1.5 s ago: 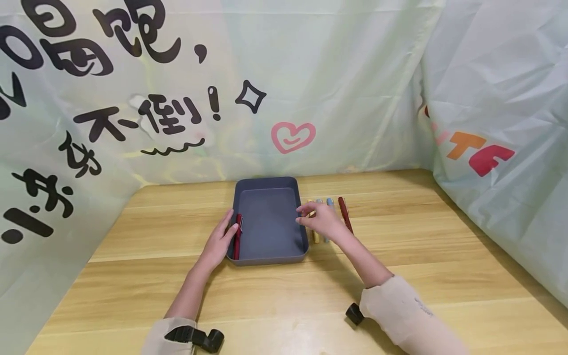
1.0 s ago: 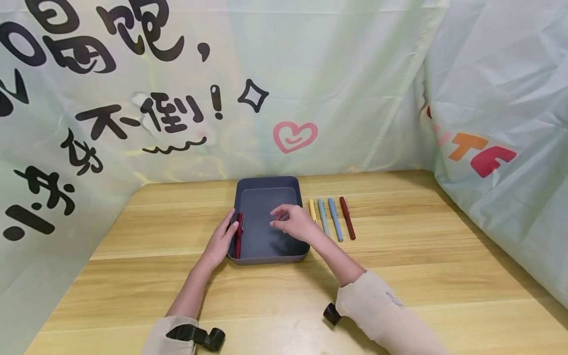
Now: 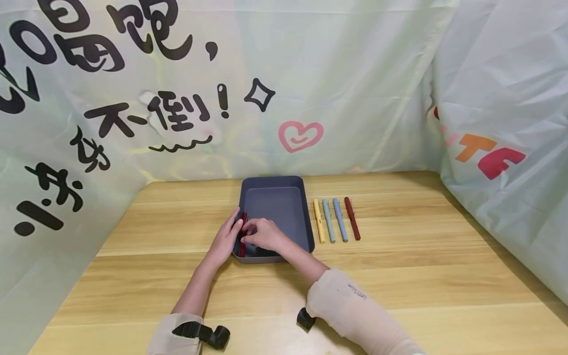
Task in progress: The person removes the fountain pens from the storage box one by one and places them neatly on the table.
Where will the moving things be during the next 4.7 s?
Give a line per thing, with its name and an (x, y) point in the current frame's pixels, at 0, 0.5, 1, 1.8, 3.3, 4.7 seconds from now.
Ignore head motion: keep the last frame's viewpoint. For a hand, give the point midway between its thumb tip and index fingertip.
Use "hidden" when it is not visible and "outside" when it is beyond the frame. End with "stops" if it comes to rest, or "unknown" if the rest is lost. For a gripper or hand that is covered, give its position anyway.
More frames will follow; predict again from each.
dark red fountain pen: (243, 235) (244, 235) (254, 230) (260, 232) (258, 235) (267, 226)
right hand: (246, 237) (246, 239) (256, 240) (263, 237) (265, 237) (271, 232)

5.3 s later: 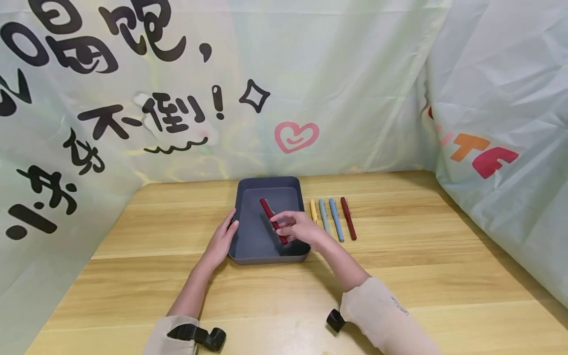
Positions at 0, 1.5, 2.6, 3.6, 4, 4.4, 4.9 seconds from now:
dark red fountain pen: (274, 221) (327, 210) (347, 206) (359, 210) (360, 213) stops
right hand: (279, 227) (333, 216) (355, 211) (366, 215) stops

